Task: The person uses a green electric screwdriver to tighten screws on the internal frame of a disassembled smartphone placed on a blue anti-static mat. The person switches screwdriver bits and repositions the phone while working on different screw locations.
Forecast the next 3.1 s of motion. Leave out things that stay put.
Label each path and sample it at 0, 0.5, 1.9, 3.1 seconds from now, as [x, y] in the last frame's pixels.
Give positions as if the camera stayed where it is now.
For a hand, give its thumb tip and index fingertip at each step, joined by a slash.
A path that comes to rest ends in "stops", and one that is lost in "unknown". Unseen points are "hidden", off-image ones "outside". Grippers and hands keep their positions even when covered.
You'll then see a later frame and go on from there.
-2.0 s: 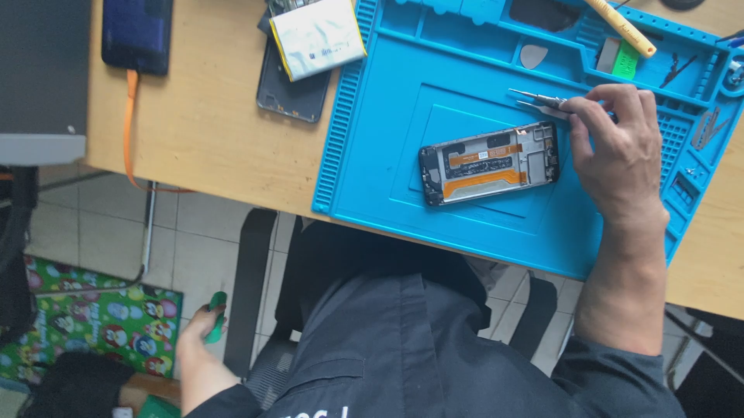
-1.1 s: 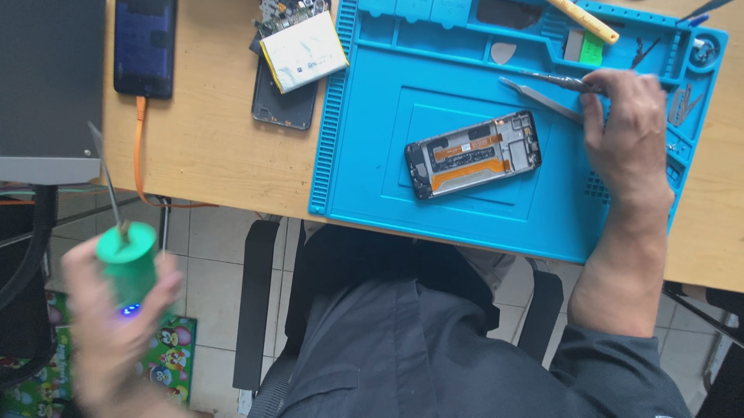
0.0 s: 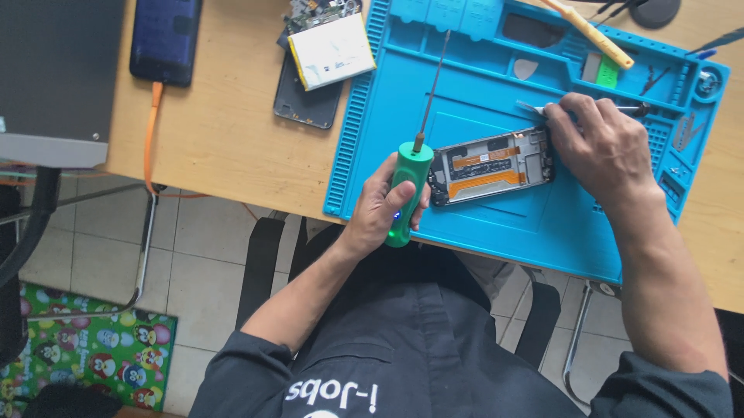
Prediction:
green electric screwdriver: [408, 188] [489, 39] [520, 96] [537, 94]
metal tweezers: [535, 109] [558, 97] [732, 39] [737, 41]
left hand: [411, 187]/[428, 166] [504, 53]/[510, 18] [519, 134]/[540, 70] [530, 129]/[550, 68]
right hand: [551, 115]/[551, 107] [563, 123]/[554, 106] [713, 70]/[701, 54] [718, 62]/[698, 72]

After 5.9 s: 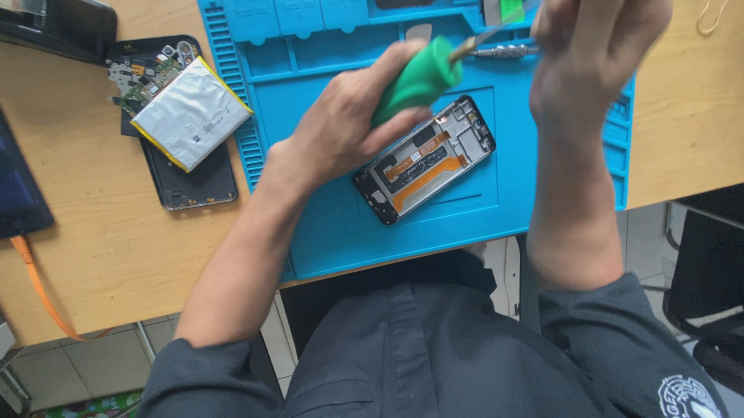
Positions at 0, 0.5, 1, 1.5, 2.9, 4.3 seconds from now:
green electric screwdriver: [421, 79] [449, 310] [496, 335] [496, 329] [428, 334] [262, 229]
metal tweezers: hidden hidden [632, 270] [629, 262] [672, 203] [539, 147]
left hand: [430, 116]/[428, 53] [457, 342]/[444, 285] [500, 366]/[487, 308] [496, 362]/[486, 302] [429, 360]/[437, 312] [309, 345]/[308, 342]
right hand: outside [571, 238]/[543, 237] [649, 287]/[614, 269] [653, 274]/[606, 255] outside/[735, 231] [330, 359]/[304, 355]

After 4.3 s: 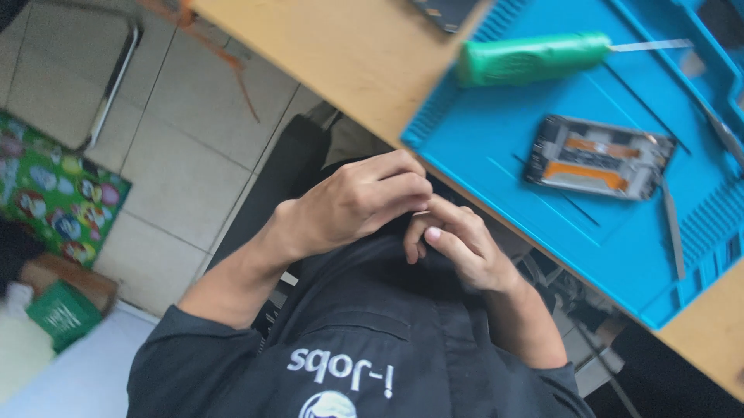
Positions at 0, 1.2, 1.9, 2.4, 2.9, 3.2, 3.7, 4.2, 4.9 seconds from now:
green electric screwdriver: [541, 58] [633, 86] [692, 300] [685, 263] [617, 241] [616, 237] [613, 233] [612, 230] [613, 223]
left hand: [424, 203]/[434, 198] [283, 125]/[289, 110] [575, 323]/[626, 273] [530, 185]/[592, 113] [534, 188]/[595, 114] [535, 190]/[595, 116] [541, 190]/[594, 115] stops
right hand: [429, 230]/[396, 211] [642, 73]/[664, 64] [657, 358]/[736, 289] [635, 277]/[649, 239] [563, 254]/[605, 242] [561, 252]/[603, 242] [558, 246]/[601, 236] [557, 241]/[601, 232] [559, 233]/[601, 230]

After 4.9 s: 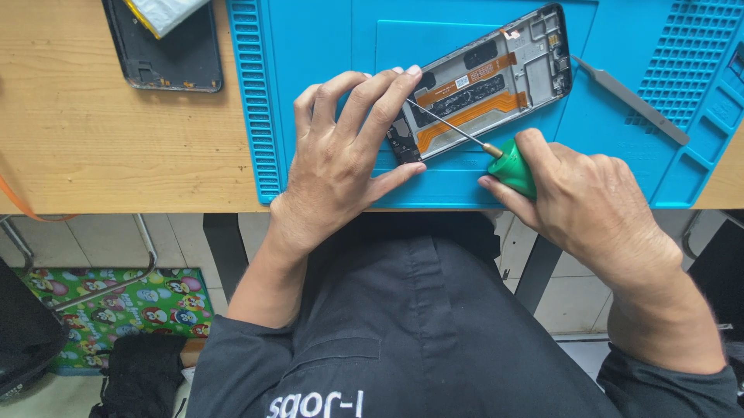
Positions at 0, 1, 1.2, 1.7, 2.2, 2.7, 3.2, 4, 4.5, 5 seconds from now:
green electric screwdriver: [515, 170] [522, 170] [520, 172] [521, 172] [548, 174] [548, 171] [547, 173] [550, 171] stops
right hand: [486, 189]/[531, 161] [492, 190]/[537, 161] [490, 193]/[532, 159] [491, 195]/[530, 160] [516, 203]/[560, 163] [515, 201]/[560, 162] [514, 199]/[560, 162] [518, 201]/[559, 157] [521, 198]/[564, 159] [520, 196]/[566, 158]

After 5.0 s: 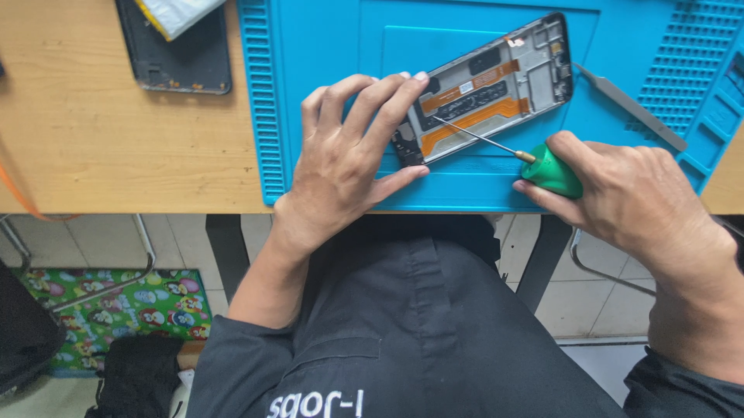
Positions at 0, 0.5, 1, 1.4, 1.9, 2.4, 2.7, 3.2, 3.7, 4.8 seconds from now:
green electric screwdriver: [552, 172] [546, 167] [549, 170] [548, 172] [545, 174] [552, 169] [577, 157] [584, 141] [567, 197] [447, 296]
left hand: [432, 169]/[418, 83] [431, 169]/[416, 82] [433, 171]/[416, 82] [433, 170]/[417, 82] [431, 170]/[417, 84] [433, 168]/[418, 85] [475, 255]/[476, 199] [519, 372]/[514, 344] [500, 194]/[511, 173] [273, 369]/[262, 346]
right hand: [522, 198]/[567, 161] [517, 194]/[560, 156] [520, 198]/[561, 156] [518, 196]/[565, 161] [514, 199]/[562, 162] [521, 194]/[566, 154] [540, 183]/[571, 140] [546, 152]/[578, 121] [548, 208]/[573, 158] [450, 330]/[426, 271]

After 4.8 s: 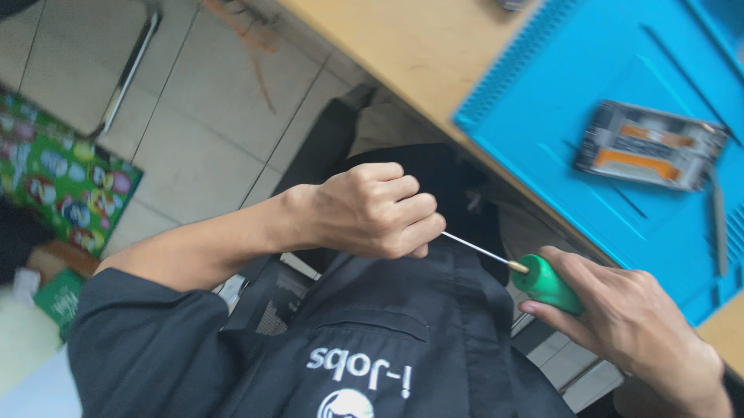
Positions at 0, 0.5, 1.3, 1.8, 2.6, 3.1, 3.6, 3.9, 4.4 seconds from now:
green electric screwdriver: [549, 284] [643, 257] [689, 282] [716, 281] [689, 251] [668, 239] stops
smartphone frame with orange flex cables: [651, 146] [651, 146] [651, 146] [665, 153] [662, 161] [632, 156] stops
left hand: [441, 244]/[408, 225] [291, 133]/[289, 137] [318, 102]/[301, 105] [606, 195]/[711, 131] [689, 74]/outside [675, 102]/[705, 88] stops
right hand: [529, 318]/[540, 256] [612, 269]/[632, 232] [697, 277]/[677, 243] [743, 279]/[699, 235] [659, 255]/[693, 235] [636, 242]/[679, 237] [638, 245]/[682, 239] [631, 247]/[676, 237] [630, 249]/[673, 239]

